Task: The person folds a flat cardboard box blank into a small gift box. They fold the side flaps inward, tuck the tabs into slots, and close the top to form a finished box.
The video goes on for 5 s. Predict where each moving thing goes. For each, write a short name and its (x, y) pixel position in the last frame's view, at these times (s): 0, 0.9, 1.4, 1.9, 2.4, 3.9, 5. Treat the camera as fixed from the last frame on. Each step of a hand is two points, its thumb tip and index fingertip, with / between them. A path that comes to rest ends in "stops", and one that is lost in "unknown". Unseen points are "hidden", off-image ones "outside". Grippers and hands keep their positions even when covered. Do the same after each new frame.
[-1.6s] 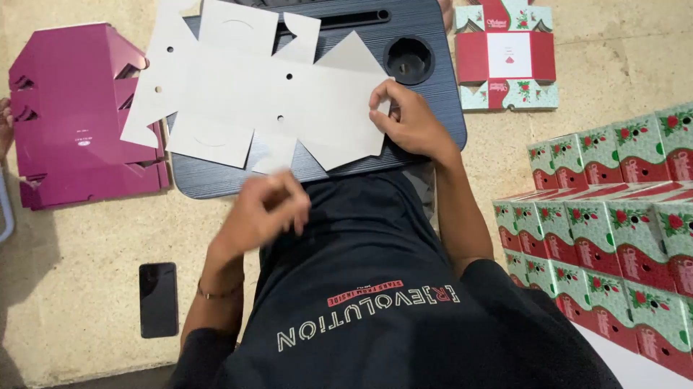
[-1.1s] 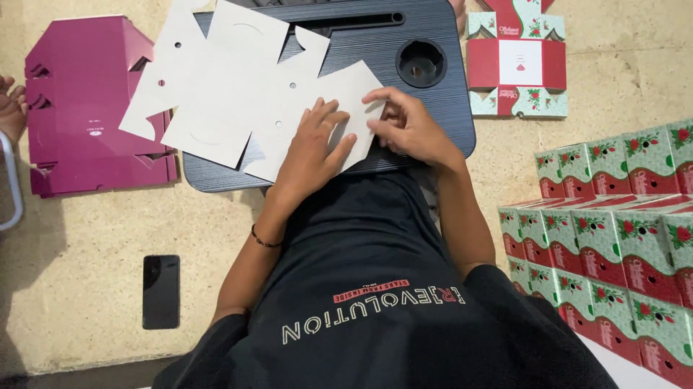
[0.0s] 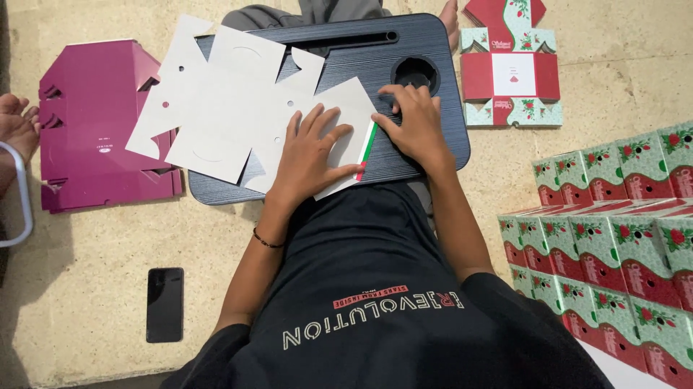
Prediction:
red and mint floral cardboard box blank with white inside: (258, 110) (256, 114) (256, 112) (254, 114) (253, 114) (260, 125) (288, 125)
left hand: (365, 170)/(350, 130) (335, 148)/(351, 130) (337, 147)/(350, 130) (336, 147)/(349, 128) (336, 146)/(348, 128) (363, 156)/(353, 153) (301, 139)/(304, 123)
right hand: (373, 118)/(379, 92) (352, 170)/(354, 126) (375, 116)/(378, 95) (362, 142)/(364, 101) (355, 175)/(363, 132) (365, 126)/(369, 93) (343, 160)/(353, 113)

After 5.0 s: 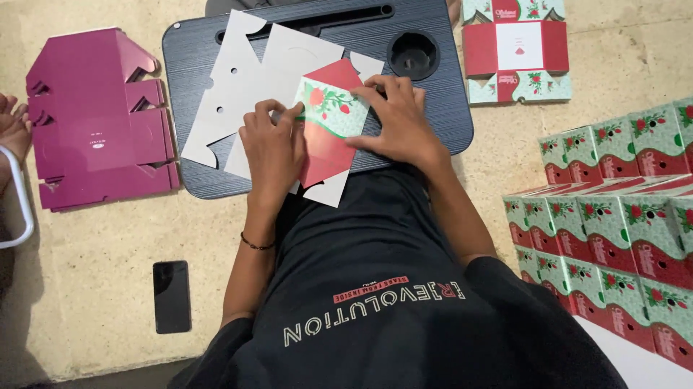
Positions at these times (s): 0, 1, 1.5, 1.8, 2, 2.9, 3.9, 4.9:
red and mint floral cardboard box blank with white inside: (284, 110) (285, 108) (285, 107) (284, 108) (284, 107) (285, 107) (280, 104) (291, 83)
left hand: (298, 126)/(300, 108) (326, 133)/(303, 103) (326, 133)/(302, 102) (327, 134)/(302, 102) (326, 132)/(303, 102) (326, 133)/(303, 102) (352, 147)/(342, 114) (337, 119)/(311, 89)
right hand: (343, 145)/(352, 94) (357, 114)/(363, 67) (355, 116)/(363, 63) (349, 136)/(358, 68) (350, 136)/(358, 68) (366, 100)/(361, 67) (363, 95)/(368, 66) (339, 142)/(337, 124)

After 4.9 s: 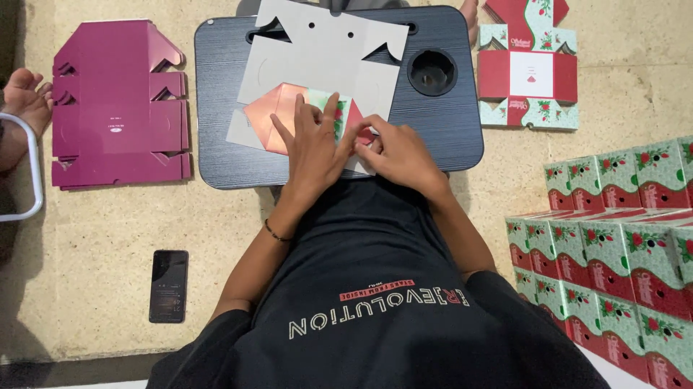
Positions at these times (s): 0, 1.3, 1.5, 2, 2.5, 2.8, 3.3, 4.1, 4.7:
red and mint floral cardboard box blank with white inside: (317, 89) (315, 80) (318, 75) (319, 108) (319, 115) stops
left hand: (357, 126)/(335, 96) (338, 154)/(326, 109) (333, 132)/(322, 109) (329, 127)/(313, 100) (349, 141)/(332, 102) (342, 140)/(341, 110) stops
right hand: (356, 148)/(356, 131) (375, 47)/(394, 34) (384, 18)/(396, 17) (384, 139)/(384, 119) (361, 143)/(346, 136) (360, 147)/(350, 132) (367, 96)/(390, 86) (370, 146)/(387, 105) (366, 143)/(390, 104)

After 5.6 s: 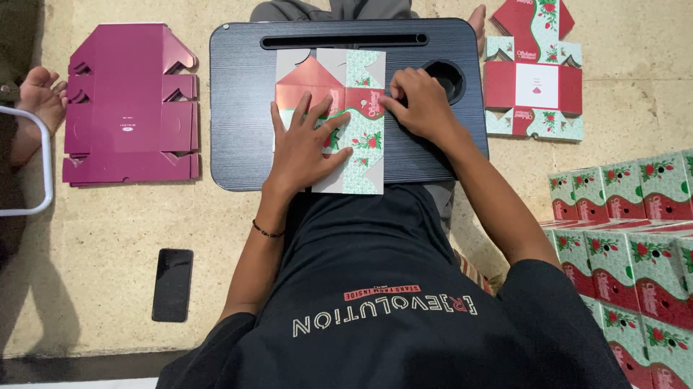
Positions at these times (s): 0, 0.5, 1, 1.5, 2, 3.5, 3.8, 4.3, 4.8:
red and mint floral cardboard box blank with white inside: (329, 120) (326, 119) (328, 114) (333, 109) (341, 113) (330, 110) (331, 108) stops
left hand: (351, 150)/(349, 119) (344, 134)/(326, 105) (326, 119)/(319, 109) (237, 95)/(241, 86) (242, 112)/(251, 100) (277, 115)/(275, 96) (278, 116)/(288, 103) (330, 133)/(295, 88) (331, 134)/(295, 90)
right hand: (381, 98)/(399, 100) (344, 201)/(360, 136) (381, 173)/(369, 145) (384, 171)/(399, 106) (483, 121)/(459, 105) (344, 164)/(328, 153) (372, 114)/(387, 93) (376, 111)/(389, 85) (380, 134)/(397, 104)

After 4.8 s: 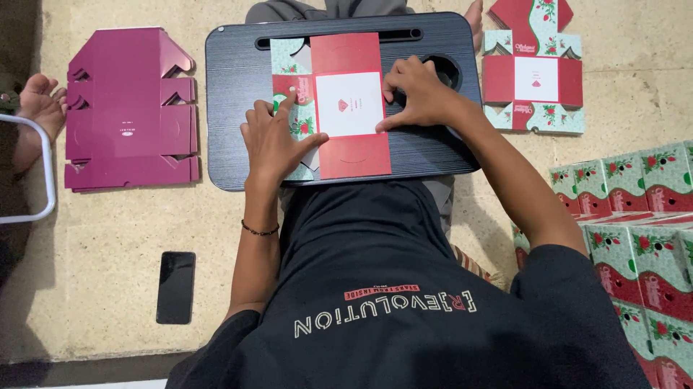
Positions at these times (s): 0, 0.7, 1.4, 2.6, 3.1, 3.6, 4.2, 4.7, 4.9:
red and mint floral cardboard box blank with white inside: (331, 106) (331, 107) (331, 106) (333, 109) (329, 98) (374, 91) (365, 91) (363, 81) (359, 73)
left hand: (329, 134)/(292, 91) (328, 134)/(293, 92) (328, 134)/(291, 92) (283, 109)/(284, 113) (264, 107)/(267, 93) (284, 113)/(279, 93) (314, 147)/(294, 139) (278, 117)/(297, 122) (278, 128)/(300, 116)
right hand: (378, 132)/(394, 102) (376, 124)/(399, 97) (373, 87)/(402, 71) (368, 187)/(369, 115) (392, 129)/(381, 125) (453, 80)/(461, 59) (407, 164)/(401, 131) (412, 176)/(401, 130) (414, 124)/(407, 118)

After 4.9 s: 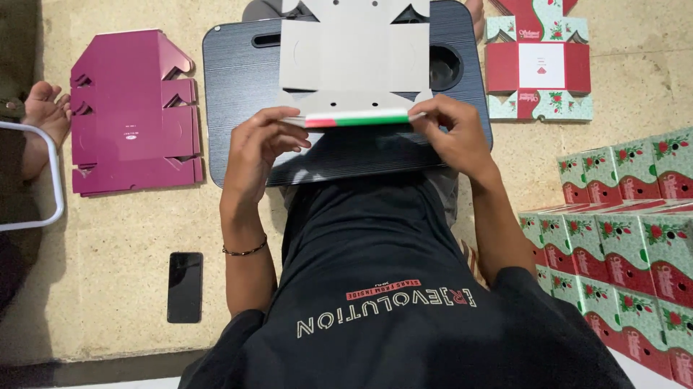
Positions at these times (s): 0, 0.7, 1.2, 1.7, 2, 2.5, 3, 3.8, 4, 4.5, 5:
red and mint floral cardboard box blank with white inside: (355, 67) (339, 80) (338, 81) (338, 79) (338, 78) (338, 79) (342, 77) (340, 48) (339, 61) (344, 67) (342, 67)
left hand: (275, 126)/(297, 113) (328, 121)/(309, 97) (328, 121)/(309, 98) (329, 122)/(311, 97) (329, 123)/(311, 96) (330, 123)/(312, 97) (333, 112)/(314, 92) (345, 80)/(342, 80) (326, 136)/(344, 136) (353, 153)/(347, 131) (365, 155)/(360, 117)
right hand: (414, 117)/(407, 111) (362, 137)/(387, 84) (357, 139)/(379, 83) (378, 120)/(398, 75) (399, 103)/(420, 64) (386, 112)/(399, 73) (359, 137)/(376, 86) (431, 73)/(434, 68) (418, 87)/(413, 83) (370, 133)/(365, 111) (359, 124)/(370, 99)

